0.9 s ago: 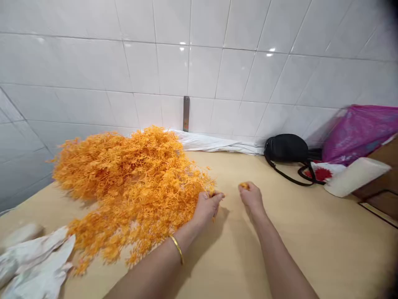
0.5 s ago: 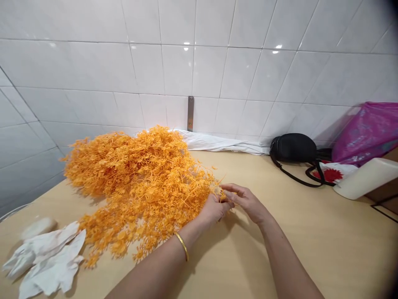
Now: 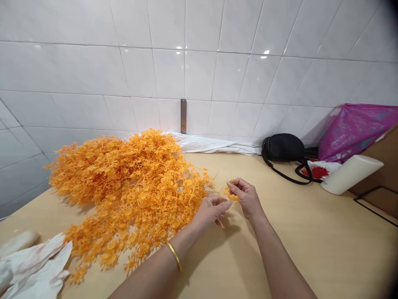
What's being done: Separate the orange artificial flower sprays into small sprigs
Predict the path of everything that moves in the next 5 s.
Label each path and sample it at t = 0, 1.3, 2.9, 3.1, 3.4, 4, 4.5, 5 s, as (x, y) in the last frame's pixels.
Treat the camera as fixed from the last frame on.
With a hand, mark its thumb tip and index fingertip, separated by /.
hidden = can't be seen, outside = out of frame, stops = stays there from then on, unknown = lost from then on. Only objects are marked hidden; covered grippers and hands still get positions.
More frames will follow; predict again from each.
small heap of orange sprigs: hidden (190, 212) (210, 202) (210, 202) (210, 202) (220, 201) (229, 198) (228, 188)
left hand: (232, 199)/(229, 208) (161, 135)/(163, 147) (167, 160)/(163, 170) (165, 157)/(162, 167) (162, 162)/(161, 171) (158, 153)/(154, 162) (159, 155)/(157, 164) (159, 151)/(154, 161)
right hand: (228, 184)/(230, 187) (170, 235)/(169, 224) (73, 254)/(70, 246) (75, 249)/(75, 241) (138, 240)/(130, 231) (207, 221)/(201, 217) (204, 226)/(195, 214) (216, 192)/(214, 190)

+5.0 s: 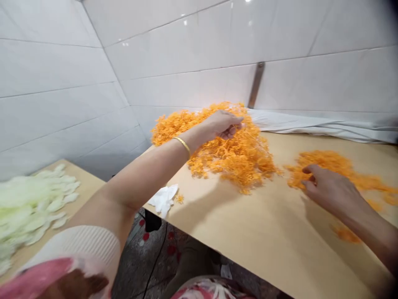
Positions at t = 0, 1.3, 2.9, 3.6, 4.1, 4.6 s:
large bunch of orange flower sprays: (218, 145) (217, 141) (213, 141) (216, 141) (211, 140) (211, 140)
small heap of orange sprigs: (336, 173) (372, 180) (364, 189) stops
orange flower spray: hidden hidden hidden hidden (300, 174) (371, 107)
left hand: (248, 117)/(241, 128) (272, 167)/(266, 172) (273, 170)/(264, 179) (278, 171)/(270, 180) (313, 205)/(306, 191) (270, 178)/(268, 180)
right hand: (304, 175)/(301, 172) (346, 228)/(334, 204) unknown

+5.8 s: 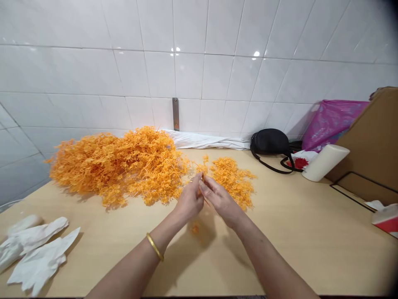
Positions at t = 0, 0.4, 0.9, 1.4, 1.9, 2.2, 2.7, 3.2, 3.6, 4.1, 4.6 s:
small heap of orange sprigs: (233, 179) (233, 179) (236, 177) (247, 174) stops
orange flower spray: (201, 187) (180, 154) (156, 153) (205, 191) (204, 200) (217, 205) (208, 197) (205, 206) (199, 203) (198, 207) (204, 189)
right hand: (203, 183)/(198, 180) (199, 214)/(196, 203) (203, 175)/(202, 168) (219, 160)/(216, 159) (213, 176)/(208, 179) (217, 180)/(209, 181) (219, 181)/(216, 180) (218, 176)/(215, 174) (220, 172)/(219, 171) (203, 181)/(205, 183) (209, 173)/(214, 174)

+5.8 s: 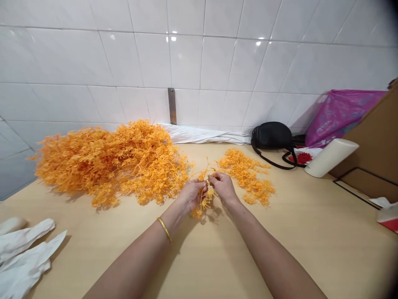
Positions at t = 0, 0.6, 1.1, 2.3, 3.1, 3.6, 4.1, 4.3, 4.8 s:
orange flower spray: (204, 195) (202, 190) (205, 192) (200, 188) (208, 187) (204, 184) (206, 187) (203, 188) (199, 187)
right hand: (210, 174)/(211, 180) (211, 177)/(210, 183) (207, 180)/(209, 189) (225, 176)/(226, 179) (209, 179)/(210, 187) (232, 172)/(230, 175) (210, 179)/(209, 183) (204, 184)/(202, 187) (236, 170)/(234, 170)

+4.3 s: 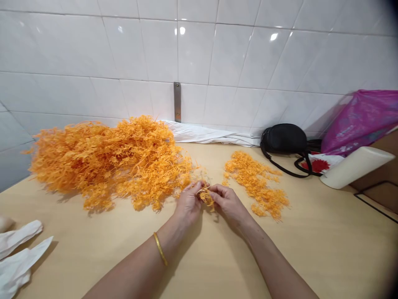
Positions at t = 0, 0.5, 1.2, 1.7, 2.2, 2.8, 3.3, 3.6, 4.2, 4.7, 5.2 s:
orange flower spray: (206, 196) (201, 194) (201, 190) (198, 188) (205, 195) (197, 194) (201, 195) (206, 191) (208, 189) hidden hidden
orange flower spray: hidden hidden hidden hidden hidden hidden hidden hidden (180, 196) (200, 196) (248, 186)
left hand: (201, 182)/(202, 183) (197, 185)/(200, 188) (196, 183)/(198, 184) (194, 181)/(194, 186) (192, 176)/(214, 186) (195, 181)/(205, 185) (194, 179)/(208, 188) (203, 183)/(207, 187) (213, 191)/(213, 201) unknown
right hand: (208, 192)/(205, 195) (244, 176)/(241, 176) (210, 191)/(204, 191) (220, 185)/(219, 195) (205, 196)/(201, 188) (205, 202)/(197, 192) (205, 202)/(197, 199) (211, 189)/(210, 190) (236, 177)/(237, 177) (220, 180)/(217, 181) (265, 171)/(259, 167)

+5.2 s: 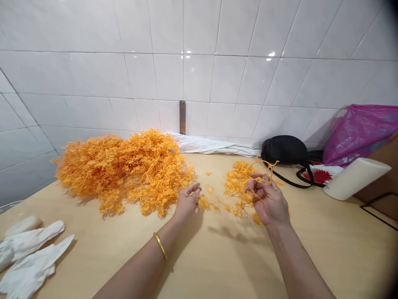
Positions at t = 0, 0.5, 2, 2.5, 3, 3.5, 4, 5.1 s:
small heap of orange sprigs: (246, 183) (246, 183) (259, 188) (252, 193) (266, 191) stops
orange flower spray: (246, 193) (238, 211) hidden hidden hidden (223, 206) (220, 209) (211, 233)
left hand: (200, 189)/(197, 181) (223, 202)/(221, 189) unknown
right hand: (260, 179)/(255, 176) (257, 175)/(248, 178) (227, 182)/(228, 176) (232, 164)/(236, 165) (238, 233)/(230, 212) (240, 178)/(233, 182) (224, 188)/(218, 189) (214, 200)/(216, 207)

